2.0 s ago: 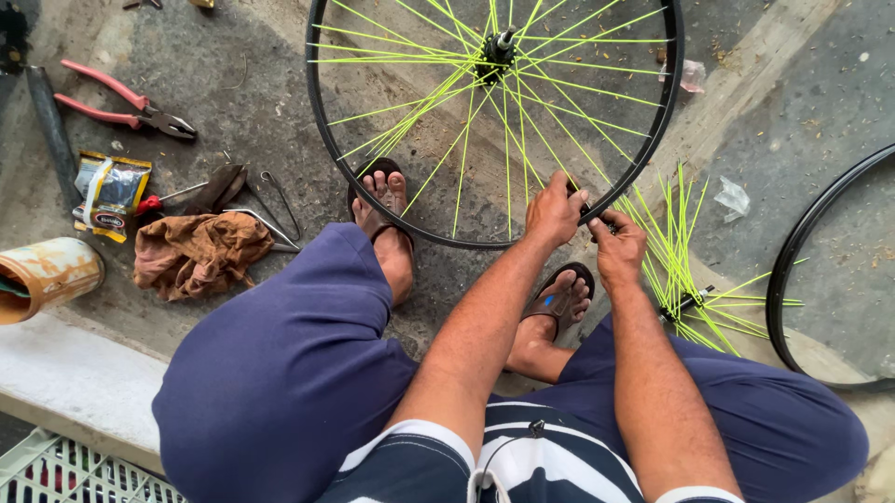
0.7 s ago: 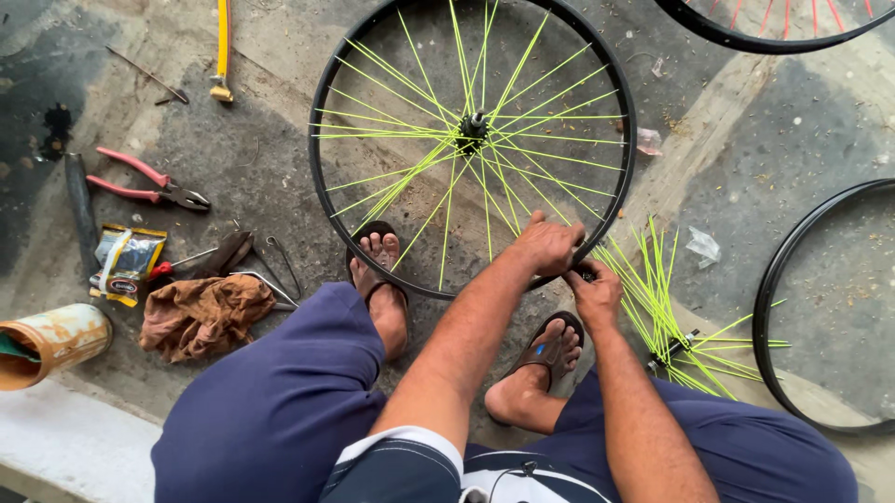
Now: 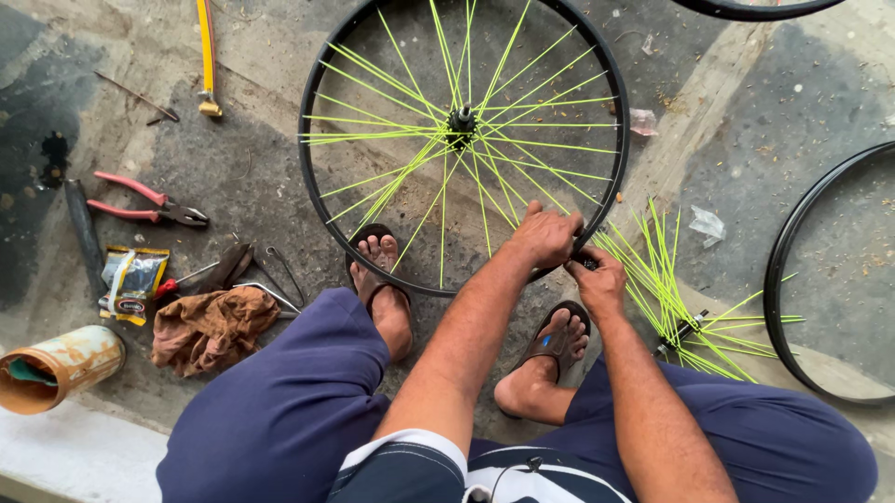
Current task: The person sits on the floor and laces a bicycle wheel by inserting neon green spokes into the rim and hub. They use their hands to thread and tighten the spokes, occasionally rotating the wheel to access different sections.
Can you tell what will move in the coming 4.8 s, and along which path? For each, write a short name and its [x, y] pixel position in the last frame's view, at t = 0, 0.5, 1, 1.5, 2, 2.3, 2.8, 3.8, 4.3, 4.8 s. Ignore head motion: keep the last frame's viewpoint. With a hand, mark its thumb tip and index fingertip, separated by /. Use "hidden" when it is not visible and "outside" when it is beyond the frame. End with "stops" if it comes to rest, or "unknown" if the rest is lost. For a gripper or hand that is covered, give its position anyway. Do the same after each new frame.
black bicycle wheel with neon green spokes: [463, 130] [464, 130] [461, 135] [467, 141] [481, 115] [467, 122] [467, 119] [461, 119] [476, 109] [487, 109]
left hand: [569, 242]/[577, 228] [569, 246]/[577, 228] [567, 247]/[574, 229] [574, 244]/[576, 231] [529, 251]/[518, 245] [534, 252]/[530, 241] [538, 247]/[533, 237] [541, 231]/[544, 222] [545, 258]/[551, 242] [550, 251]/[559, 239]
right hand: [568, 263]/[575, 250] [570, 264]/[575, 249] [573, 265]/[570, 250] [574, 263]/[572, 257] [578, 256]/[578, 258] [566, 268]/[565, 261] [553, 264]/[556, 259] stops

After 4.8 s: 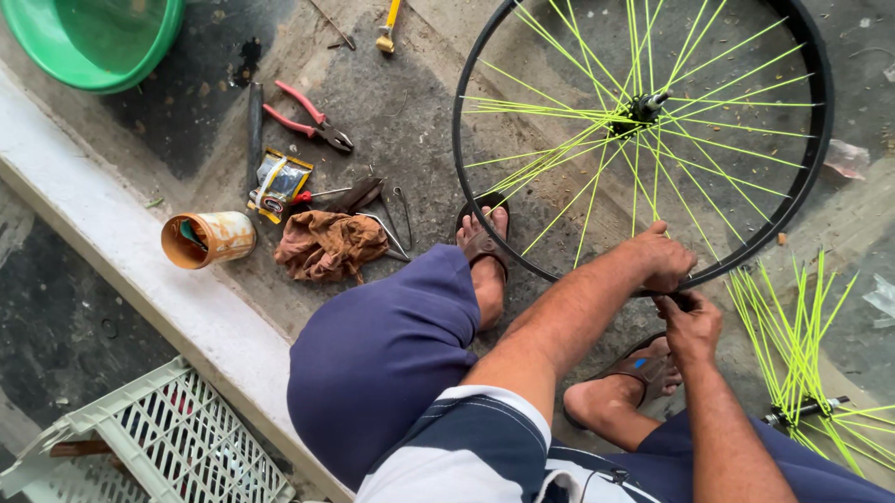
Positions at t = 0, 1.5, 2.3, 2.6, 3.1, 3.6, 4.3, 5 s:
black bicycle wheel with neon green spokes: [640, 115] [623, 143] [619, 134] [610, 133] [621, 128] [622, 133] [627, 125] [609, 129]
left hand: [668, 281]/[681, 271] [603, 164]/[607, 151] [613, 200]/[605, 186] [568, 180]/[564, 152] [532, 139]/[533, 125] [543, 135]/[543, 133] [629, 264]/[612, 254] [646, 278]/[617, 263]
right hand: [661, 298]/[665, 296] [672, 296]/[680, 290] [673, 286]/[683, 281] [673, 287]/[681, 281] [674, 287]/[681, 281] [675, 287]/[683, 283] [683, 285]/[690, 279] [686, 282]/[689, 277]

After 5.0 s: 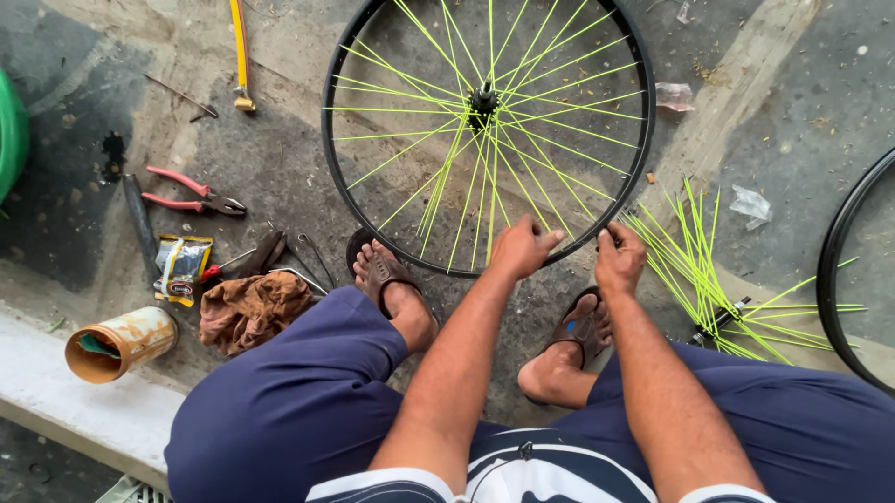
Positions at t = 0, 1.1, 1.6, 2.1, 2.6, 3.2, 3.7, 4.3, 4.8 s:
left hand: [558, 234]/[532, 228] [599, 209]/[598, 208] [601, 213]/[600, 213] [598, 207]/[600, 205] [546, 215]/[523, 195] [532, 230]/[504, 200] [551, 232]/[539, 227] [570, 221]/[553, 211] [568, 220]/[554, 212]
right hand: [602, 228]/[605, 222] [609, 230]/[618, 213] [612, 234]/[613, 218] [609, 230]/[612, 221] [598, 233]/[600, 228] [597, 235]/[601, 231] [599, 236]/[601, 232] [590, 246]/[593, 239] [585, 246]/[589, 240]

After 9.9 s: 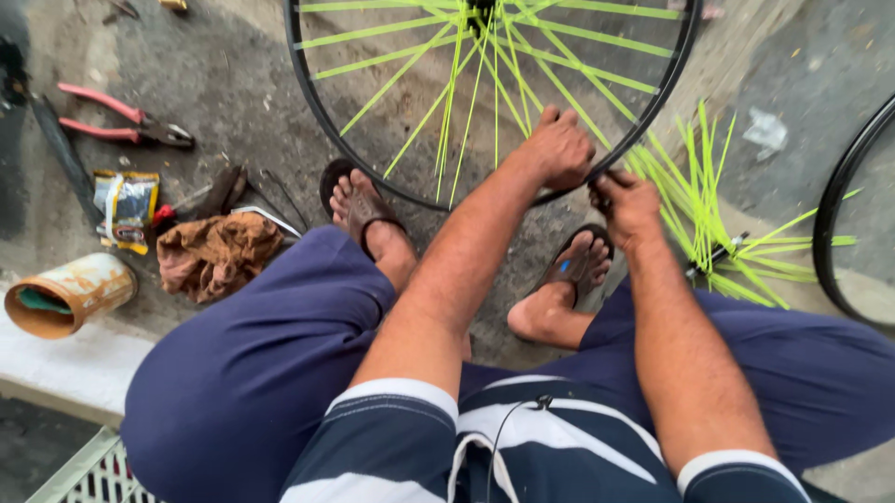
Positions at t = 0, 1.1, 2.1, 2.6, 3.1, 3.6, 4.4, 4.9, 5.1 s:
black bicycle wheel with neon green spokes: [487, 20] [494, 6] [492, 8] [491, 8] [488, 2] [487, 7] [474, 33] [493, 27] [491, 28]
left hand: [580, 165]/[574, 166] [554, 144]/[537, 123] [564, 165]/[556, 152] [562, 165]/[556, 153] [564, 177]/[553, 154] [565, 177]/[551, 153] [564, 171]/[559, 171] [561, 177]/[556, 175] [558, 180]/[556, 177]
right hand: [598, 179]/[595, 176] [602, 182]/[599, 176] [573, 198]/[577, 189] [566, 195]/[567, 192] [567, 192]/[571, 189] [564, 192]/[568, 188] [560, 196]/[566, 192] stops

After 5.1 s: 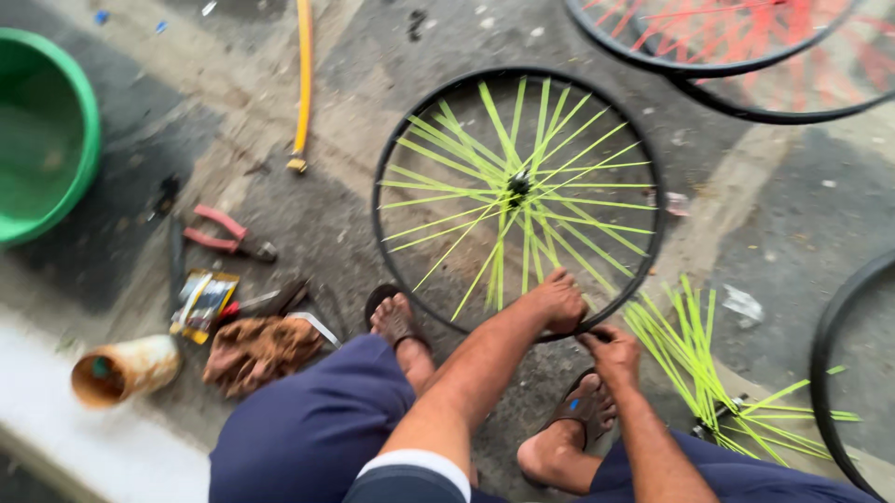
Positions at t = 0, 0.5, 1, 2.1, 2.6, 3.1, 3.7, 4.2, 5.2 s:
left hand: [573, 318]/[572, 316] [580, 315]/[582, 316] [583, 312]/[584, 313] [585, 306]/[586, 308] [555, 243]/[554, 242] [500, 220]/[496, 217] [563, 251]/[564, 260] [537, 279]/[531, 291] [551, 300]/[539, 294]
right hand: [581, 336]/[587, 330] [607, 320]/[599, 326] [603, 313]/[598, 324] [604, 309]/[601, 315] [608, 304]/[605, 309] [593, 302]/[604, 309] [590, 302]/[604, 308] [594, 314]/[608, 316] [607, 311]/[607, 305]

